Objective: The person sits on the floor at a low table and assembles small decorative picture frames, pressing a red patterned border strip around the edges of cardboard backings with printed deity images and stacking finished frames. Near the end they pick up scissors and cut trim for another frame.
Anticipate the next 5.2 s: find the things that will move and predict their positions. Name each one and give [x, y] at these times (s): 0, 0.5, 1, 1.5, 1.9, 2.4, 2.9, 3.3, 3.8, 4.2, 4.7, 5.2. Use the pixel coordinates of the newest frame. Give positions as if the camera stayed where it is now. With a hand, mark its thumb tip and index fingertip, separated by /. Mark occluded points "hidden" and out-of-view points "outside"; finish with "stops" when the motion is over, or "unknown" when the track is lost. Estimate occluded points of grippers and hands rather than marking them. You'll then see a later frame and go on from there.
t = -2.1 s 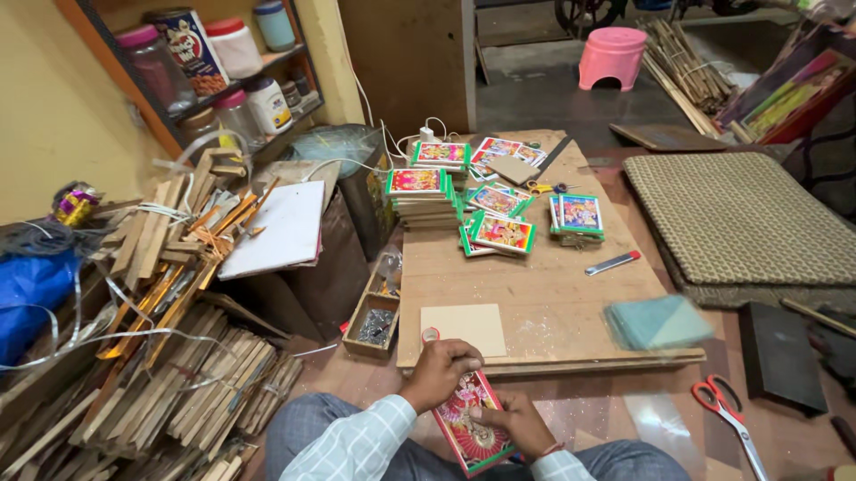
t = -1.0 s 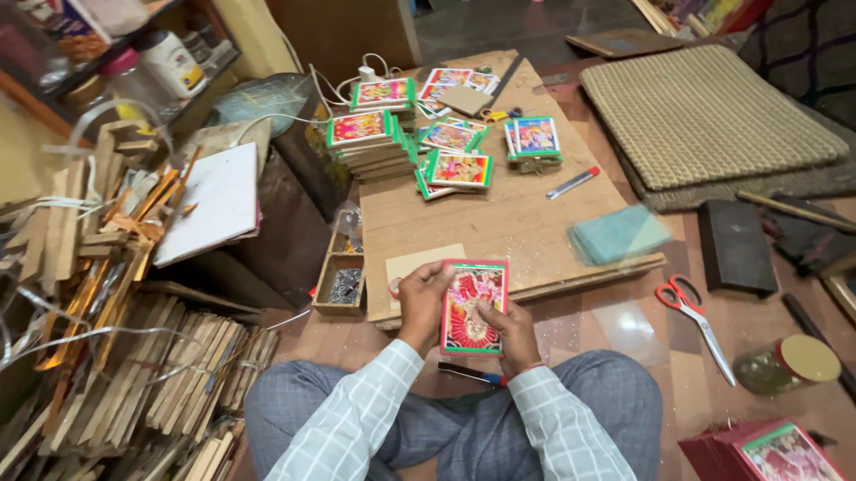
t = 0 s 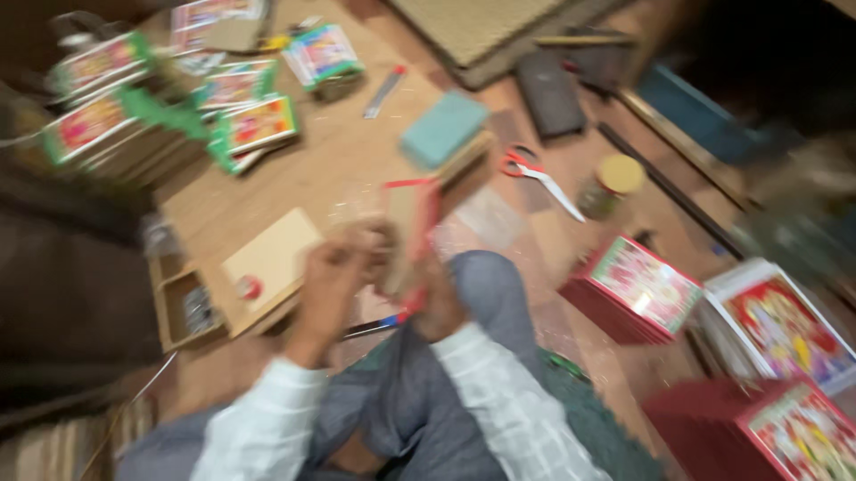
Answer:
red-bordered deity picture frame: [408, 240] [443, 241] [515, 235] [668, 264] [648, 267] [646, 263] [639, 266] [641, 264] [636, 275] stops
left hand: [372, 236]/[385, 233] [432, 314]/[434, 292] [383, 342]/[383, 323] [319, 343]/[310, 321] [329, 345]/[318, 324] [337, 346]/[327, 321] [339, 348]/[326, 320] [341, 349]/[325, 317] [334, 348]/[328, 331] [307, 315]/[295, 297] [297, 151]/[283, 124] [231, 139]/[222, 130]
right hand: [409, 255]/[392, 230] [510, 243]/[425, 217] [542, 247]/[511, 204] [672, 313]/[702, 232] [650, 311]/[666, 234] [654, 307]/[668, 223] [648, 319]/[660, 224] [650, 317]/[669, 223] [420, 255]/[419, 222] [325, 231]/[326, 220] [332, 220]/[333, 214] [348, 201]/[356, 189]

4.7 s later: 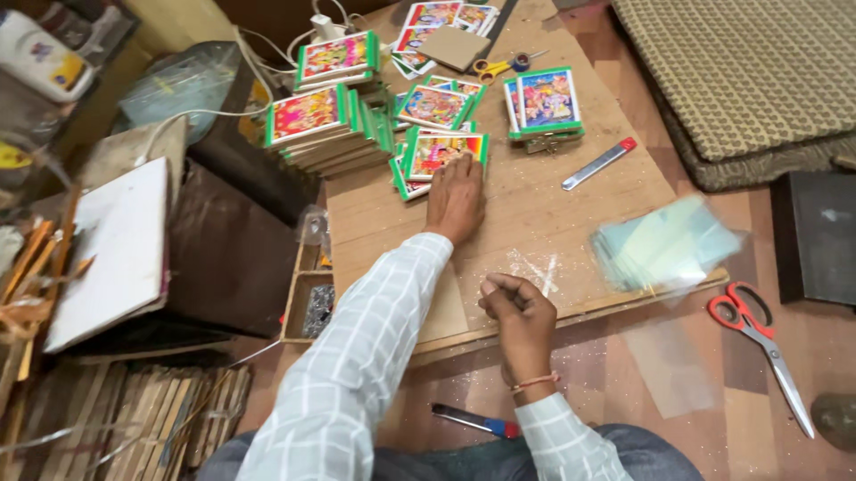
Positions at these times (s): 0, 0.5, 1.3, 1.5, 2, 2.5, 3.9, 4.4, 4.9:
green-edged orange deity picture board: [445, 152] [451, 160] [490, 276] [479, 274] [450, 319] [417, 329] [411, 327] stops
roll of red patterned tape: hidden hidden hidden [377, 318] [355, 253] stops
clear plastic cover sheet: hidden hidden hidden hidden hidden hidden [703, 192] [495, 323] hidden
left hand: [476, 189]/[476, 159] [424, 167]/[420, 155] [419, 330]/[409, 303] [392, 334]/[379, 314] [360, 251]/[361, 242] [385, 351]/[365, 313] [378, 334]/[373, 320] [474, 339]/[442, 287] [461, 328]/[499, 291]
right hand: [488, 286]/[490, 278] [513, 272]/[524, 260] [528, 263]/[514, 262] [504, 274]/[496, 270] [460, 331]/[460, 323] [433, 351]/[441, 359] [690, 246]/[701, 254] [522, 388]/[534, 381] [430, 345]/[434, 321]

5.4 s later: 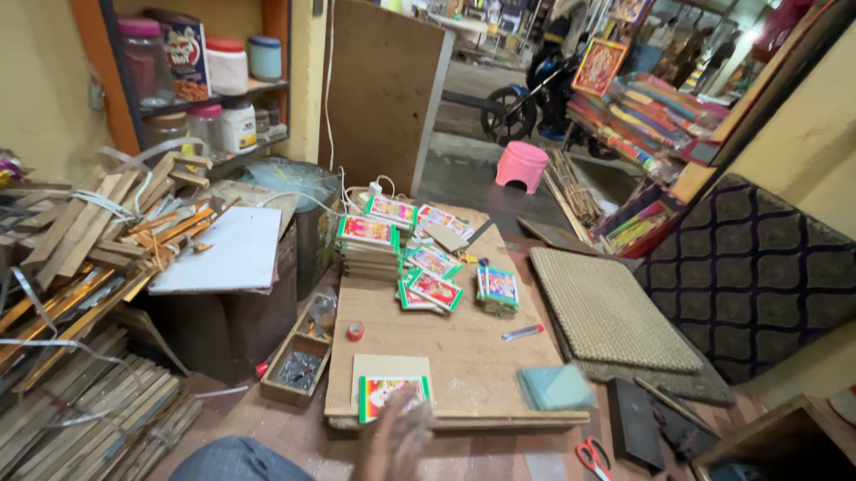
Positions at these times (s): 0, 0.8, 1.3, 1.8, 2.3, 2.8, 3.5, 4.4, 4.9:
left hand: [393, 399]/[411, 391] [410, 435]/[430, 406] [411, 470]/[398, 422] [350, 369]/[388, 353] [369, 410]/[405, 398] [331, 389]/[370, 379] [384, 421]/[400, 377] [346, 388]/[382, 383] [379, 396]/[403, 390]
right hand: [412, 405]/[426, 378] [416, 413]/[437, 375] [404, 428]/[429, 382] outside/[429, 467] [379, 457]/[401, 412] [388, 433]/[425, 374] [402, 416]/[439, 359] [398, 431]/[430, 380] [402, 429]/[429, 380]

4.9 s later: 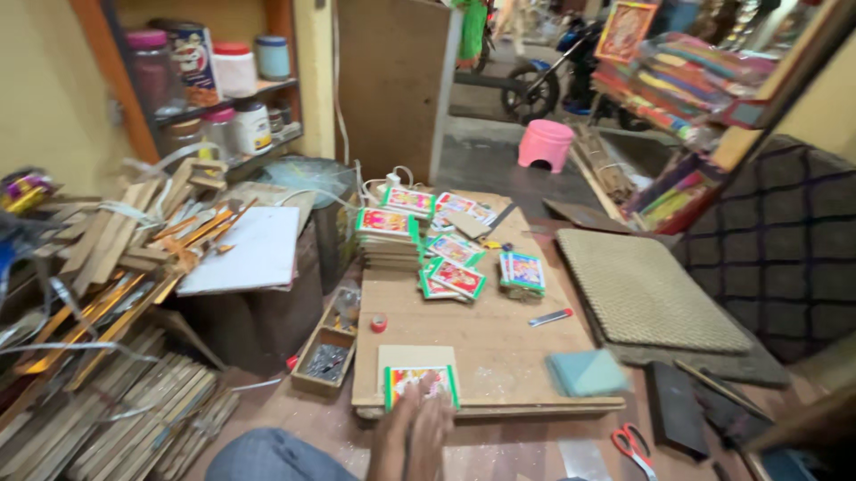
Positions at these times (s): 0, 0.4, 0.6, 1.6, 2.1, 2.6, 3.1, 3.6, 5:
clear plastic cover sheet: hidden hidden hidden [439, 428] [454, 384] [420, 398] stops
left hand: [404, 385]/[429, 378] [443, 424]/[459, 408] [393, 385]/[424, 376] [400, 388]/[462, 409] [391, 419]/[366, 386] [396, 436]/[395, 413] [396, 436]/[396, 413] [393, 434]/[394, 418] [385, 405]/[378, 389]
right hand: [426, 418]/[453, 369] [460, 400]/[477, 351] [422, 419]/[450, 371] [479, 435]/[476, 416] [491, 396]/[488, 395] [467, 411]/[466, 411] [457, 435]/[458, 417] [459, 435]/[462, 420] [462, 427]/[472, 403]

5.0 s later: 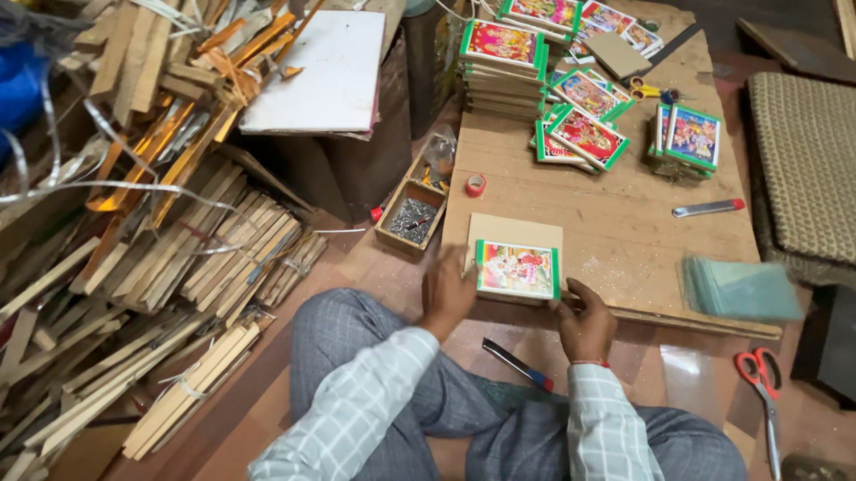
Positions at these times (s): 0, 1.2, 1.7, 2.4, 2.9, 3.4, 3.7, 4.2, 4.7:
roll of red patterned tape: [475, 184] [505, 330] [510, 328] [508, 332] [483, 317] [464, 303] stops
left hand: [473, 269]/[467, 251] [495, 337]/[499, 324] [500, 338]/[505, 327] [510, 346]/[503, 336] [497, 324]/[486, 321] [485, 308]/[463, 307] stops
right hand: [553, 303]/[570, 282] [543, 333]/[536, 320] [533, 333]/[524, 322] [530, 334]/[526, 331] [542, 317]/[543, 316] [563, 313]/[568, 319] stops

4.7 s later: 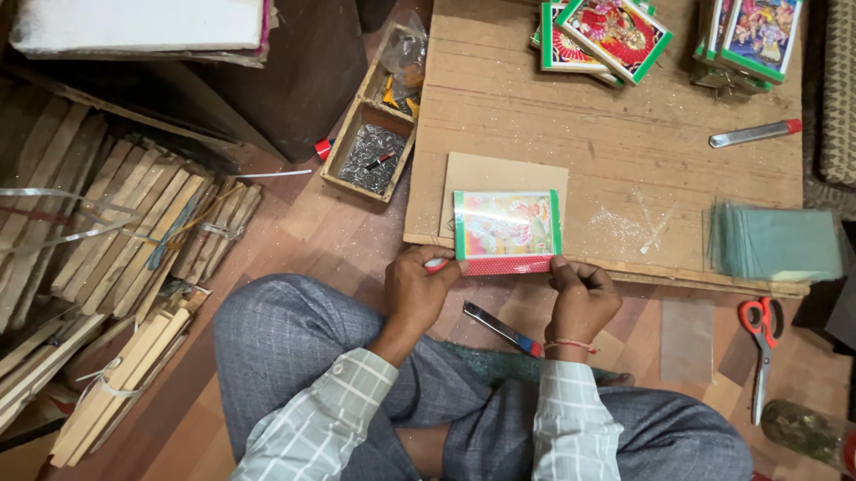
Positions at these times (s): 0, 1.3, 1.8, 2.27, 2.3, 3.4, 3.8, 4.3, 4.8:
green-edged orange deity picture board: [507, 224] [507, 224] [507, 224] [506, 228] [507, 229] [506, 228] [508, 228] [511, 229] [528, 221]
roll of red patterned tape: [435, 265] [437, 265] [439, 263] [449, 262] [448, 262] hidden hidden hidden [579, 269]
clear plastic cover sheet: [507, 224] [507, 224] [507, 224] [506, 228] [507, 229] [506, 228] [508, 228] [511, 229] [528, 221]
left hand: [463, 264]/[448, 255] [464, 259]/[452, 256] [462, 257]/[451, 257] [471, 260]/[461, 264] [471, 260]/[461, 264] [481, 250]/[476, 258] [482, 248]/[474, 259] [485, 252]/[485, 258] [509, 191]/[488, 153]
right hand: [559, 258]/[563, 265] [561, 260]/[565, 263] [560, 257]/[584, 257] [571, 251]/[571, 246] [572, 250]/[571, 246] [554, 268]/[544, 241] [569, 257]/[579, 231] [507, 241]/[503, 238] [562, 238]/[576, 233]

